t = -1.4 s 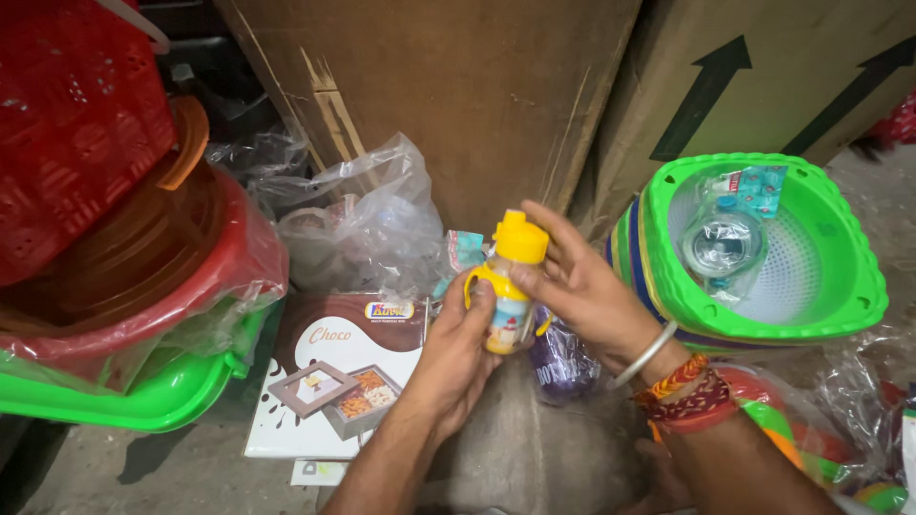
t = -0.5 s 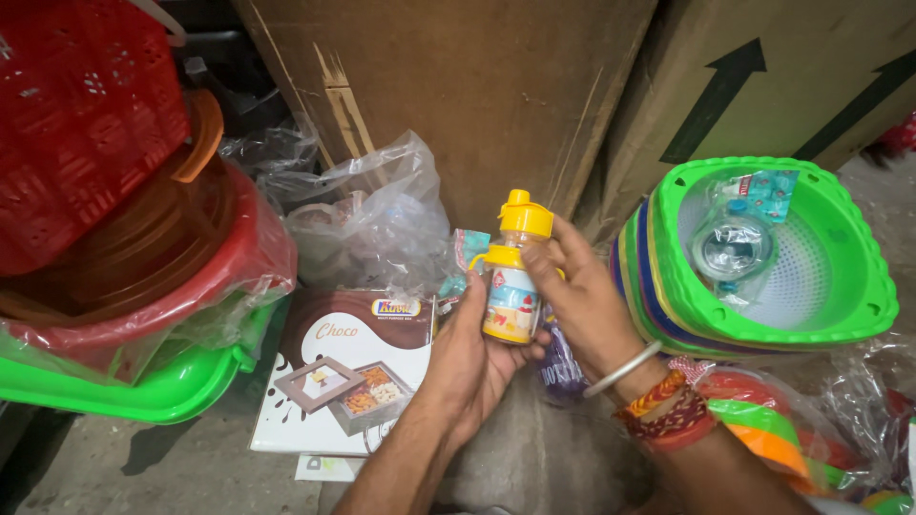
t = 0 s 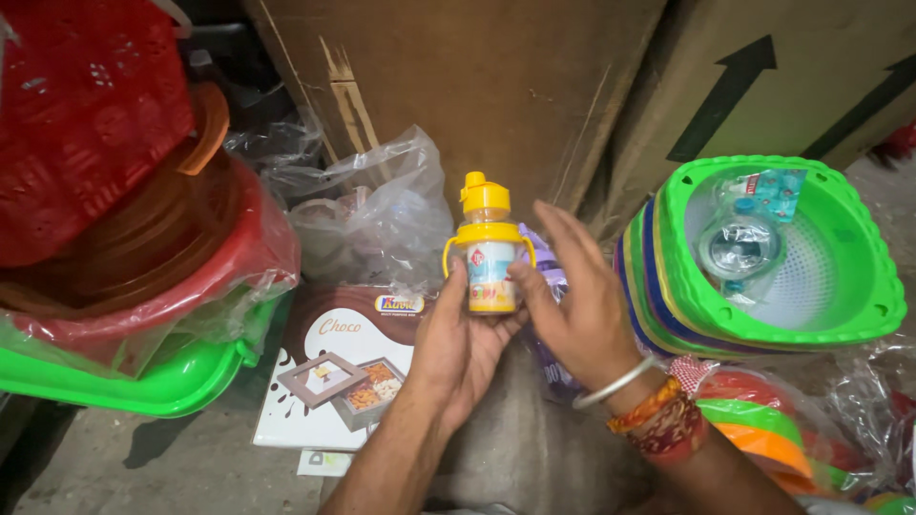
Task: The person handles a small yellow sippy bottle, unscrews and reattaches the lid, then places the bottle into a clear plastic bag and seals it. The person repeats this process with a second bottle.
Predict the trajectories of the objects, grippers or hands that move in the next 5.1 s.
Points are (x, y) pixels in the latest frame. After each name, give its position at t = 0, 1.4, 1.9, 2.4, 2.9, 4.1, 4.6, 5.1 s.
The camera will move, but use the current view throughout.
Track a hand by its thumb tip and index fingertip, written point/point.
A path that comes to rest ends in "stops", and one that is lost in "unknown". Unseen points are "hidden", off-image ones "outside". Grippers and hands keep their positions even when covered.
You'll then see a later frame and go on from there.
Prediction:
yellow sippy bottle with handles: (490, 265) (496, 249) (482, 261) (470, 251) (487, 269) (492, 278) (500, 272) (491, 295)
yellow flip-top lid with straw: (484, 196) (498, 185) (450, 191) (436, 202) (438, 222) (453, 232) (473, 221) (507, 256)
left hand: (452, 259)/(495, 248) (469, 264)/(463, 229) (446, 250)/(466, 221) (447, 255)/(461, 231) (467, 270)/(476, 236) (478, 275)/(475, 235) (500, 289)/(476, 231) (509, 316)/(478, 246)
right hand: (514, 269)/(544, 204) (496, 293)/(526, 236) (527, 280)/(500, 253) (469, 348)/(453, 293) (483, 311)/(509, 241) (510, 282)/(510, 246) (511, 302)/(511, 241) (507, 294)/(517, 231)

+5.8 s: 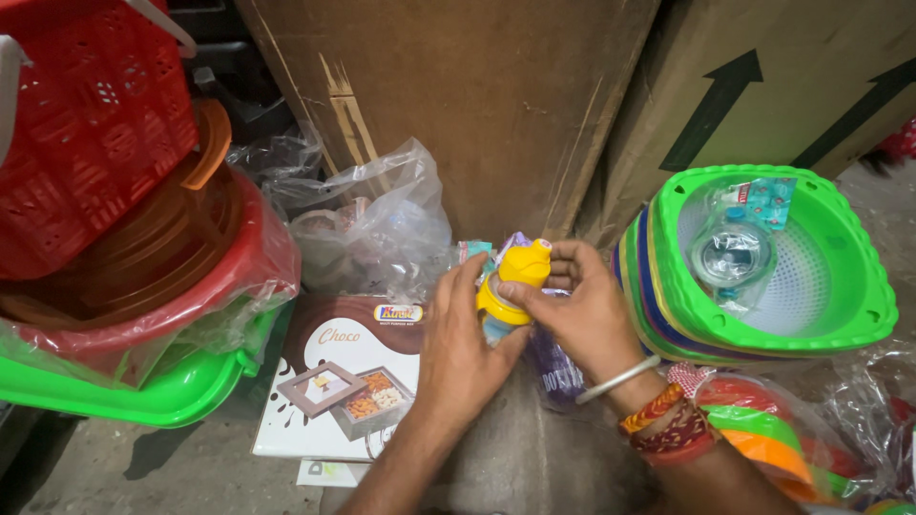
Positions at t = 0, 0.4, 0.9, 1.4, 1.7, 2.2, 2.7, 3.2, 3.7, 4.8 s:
yellow sippy bottle with handles: (504, 305) (503, 319) (502, 316) (508, 326) (507, 330) (506, 327) (515, 348) (494, 316) (497, 285) (498, 285)
yellow flip-top lid with straw: (524, 265) (509, 256) (502, 258) (508, 265) (507, 270) (506, 275) (532, 314) (509, 275) (532, 244) (556, 243)
left hand: (520, 331)/(476, 255) (491, 320)/(492, 257) (509, 331)/(489, 257) (505, 344)/(500, 263) (508, 346)/(505, 266) (504, 351)/(499, 270) (505, 372)/(521, 289) (502, 335)/(485, 255) (469, 298)/(474, 263) (490, 306)/(455, 263)
right hand: (510, 288)/(539, 249) (508, 294)/(504, 255) (513, 283)/(512, 243) (521, 288)/(518, 243) (517, 290)/(523, 246) (521, 282)/(518, 232) (550, 242)/(536, 277) (519, 298)/(512, 251) (530, 267)/(532, 233) (554, 247)/(531, 231)

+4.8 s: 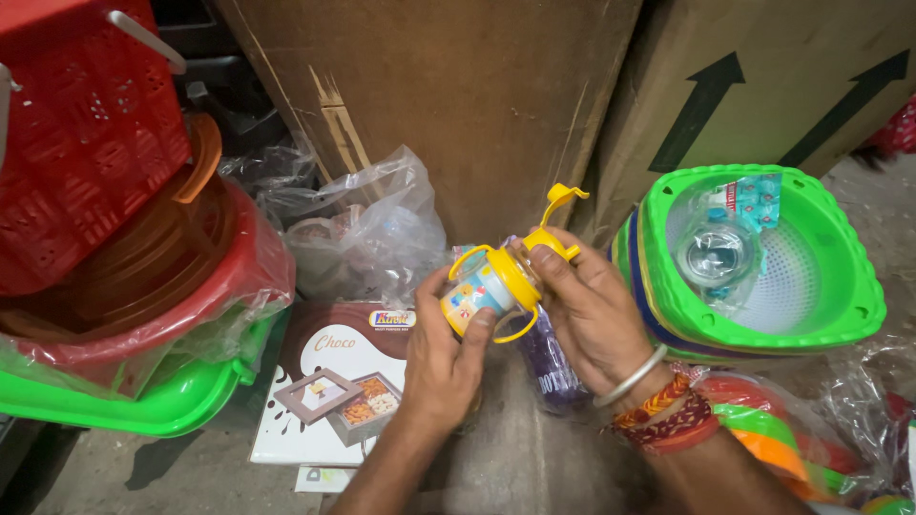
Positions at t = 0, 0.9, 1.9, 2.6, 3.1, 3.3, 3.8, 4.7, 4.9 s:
yellow sippy bottle with handles: (491, 289) (475, 271) (482, 270) (480, 268) (476, 276) (476, 278) (479, 284) (451, 290) (434, 294)
yellow flip-top lid with straw: (547, 246) (540, 249) (546, 238) (548, 242) (538, 241) (543, 240) (540, 242) (588, 215) (572, 225)
left hand: (483, 310)/(448, 268) (448, 290)/(441, 244) (444, 285)/(454, 262) (449, 285)/(442, 254) (429, 276)/(457, 269) (460, 291)/(452, 260) (435, 272)/(464, 271) (410, 289)/(442, 262) (382, 279)/(434, 264)
right hand: (544, 250)/(523, 235) (526, 256)/(521, 236) (545, 244)/(528, 242) (544, 249)/(527, 246) (535, 252)/(522, 244) (542, 246)/(524, 245) (537, 248)/(520, 247) (601, 216)/(587, 207) (594, 218)/(568, 219)

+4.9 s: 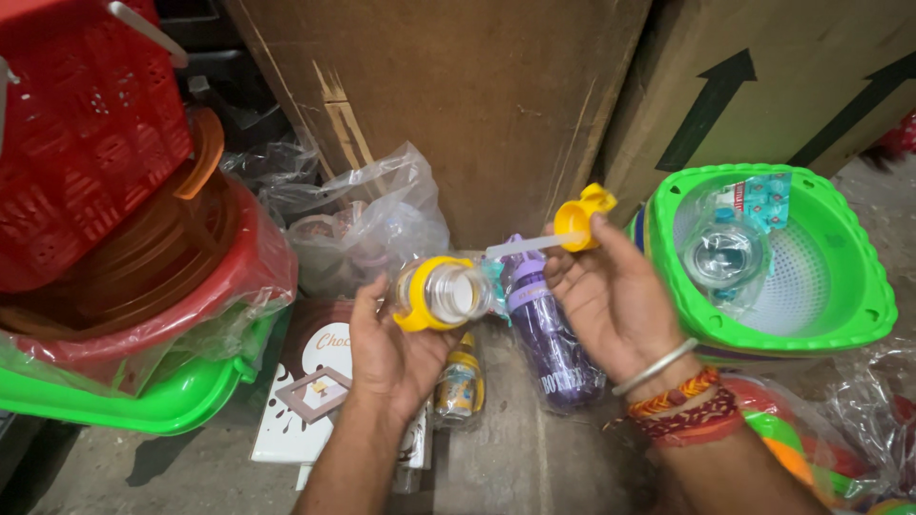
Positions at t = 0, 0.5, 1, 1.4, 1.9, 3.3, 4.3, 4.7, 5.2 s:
yellow sippy bottle with handles: (437, 293) (457, 352) (470, 345) (478, 349) (483, 363) (442, 312) (469, 299) (480, 287) (479, 292)
yellow flip-top lid with straw: (577, 225) (547, 243) (529, 256) (533, 252) (541, 250) (585, 209) (520, 255) (533, 255) (523, 258)
left hand: (384, 278)/(437, 262) (430, 278)/(451, 279) (452, 276)/(463, 277) (469, 285)/(476, 280) (486, 295)/(476, 294) (371, 274)/(428, 272) (419, 267)/(463, 285) (461, 276)/(464, 262) (432, 281)/(470, 303)
right hand: (600, 218)/(573, 219) (557, 250)/(548, 235) (544, 263)/(525, 238) (550, 259)/(528, 236) (562, 253)/(536, 232) (593, 219)/(592, 187) (520, 280)/(526, 239) (533, 268)/(524, 249) (525, 277)/(523, 242)

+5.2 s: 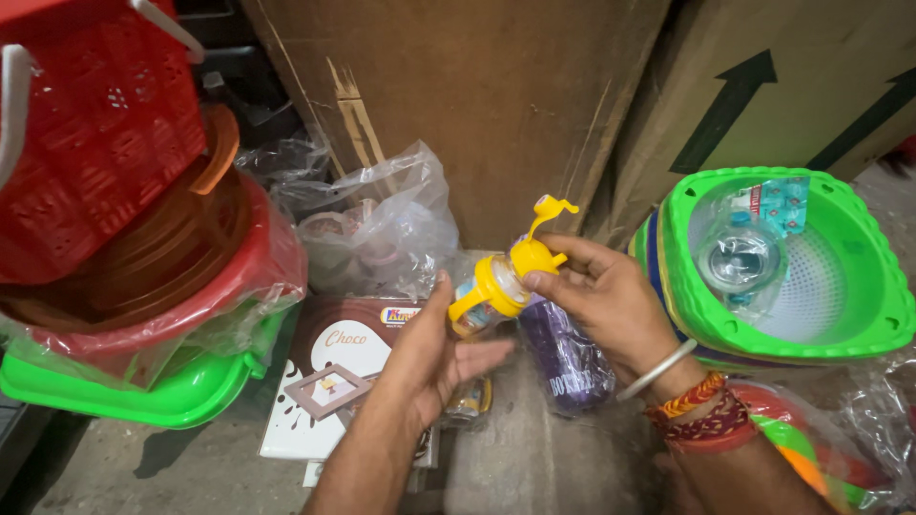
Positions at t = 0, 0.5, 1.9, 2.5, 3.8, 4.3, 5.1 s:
yellow sippy bottle with handles: (488, 292) (494, 282) (492, 291) (496, 279) (504, 323) (509, 343) (504, 343)
yellow flip-top lid with straw: (534, 259) (553, 249) (546, 255) (548, 250) (509, 265) (521, 280) (515, 276)
left hand: (441, 280)/(478, 303) (439, 270)/(483, 287) (448, 277)/(484, 294) (453, 278)/(471, 276) (510, 336)/(503, 271) (525, 344)/(519, 291) (526, 339)/(504, 289)
right hand: (536, 278)/(534, 242) (556, 265)/(554, 237) (552, 270)/(546, 241) (553, 271)/(552, 237) (513, 294)/(539, 226) (520, 294)/(523, 235) (520, 294)/(517, 250)

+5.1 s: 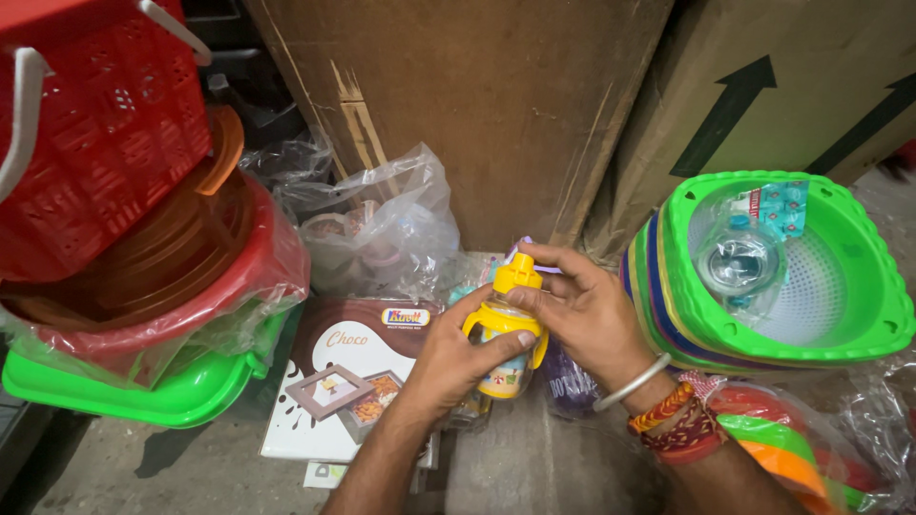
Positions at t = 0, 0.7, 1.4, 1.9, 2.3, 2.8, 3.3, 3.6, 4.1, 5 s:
yellow sippy bottle with handles: (505, 345) (499, 348) (505, 308) (505, 302) (539, 280) (535, 274) (537, 284) (552, 270) (571, 252) (549, 288)
yellow flip-top lid with straw: (517, 278) (519, 281) (521, 244) (524, 236) (575, 227) (598, 241) (594, 254) (610, 247) (634, 244) (593, 226)
clear plastic bag with teal header: (459, 270) (459, 270) (459, 270) (459, 270) (459, 270) (459, 270) (467, 278) (456, 269) (437, 261) (470, 258)
left hand: (527, 340)/(505, 291) (522, 349)/(512, 298) (499, 302)/(502, 274) (484, 292)/(498, 271) (375, 249)/(381, 250) (448, 295)/(421, 265) (491, 315)/(436, 258) (438, 279)/(414, 253) (368, 280)/(376, 256) (418, 284)/(379, 249)
right hand: (521, 295)/(519, 252) (526, 306)/(526, 262) (536, 277)/(525, 251) (536, 274)/(514, 267) (541, 265)/(566, 227) (554, 258)/(566, 234) (571, 252)/(544, 252) (597, 238)/(558, 239) (582, 248)/(621, 222) (578, 267)/(556, 245)

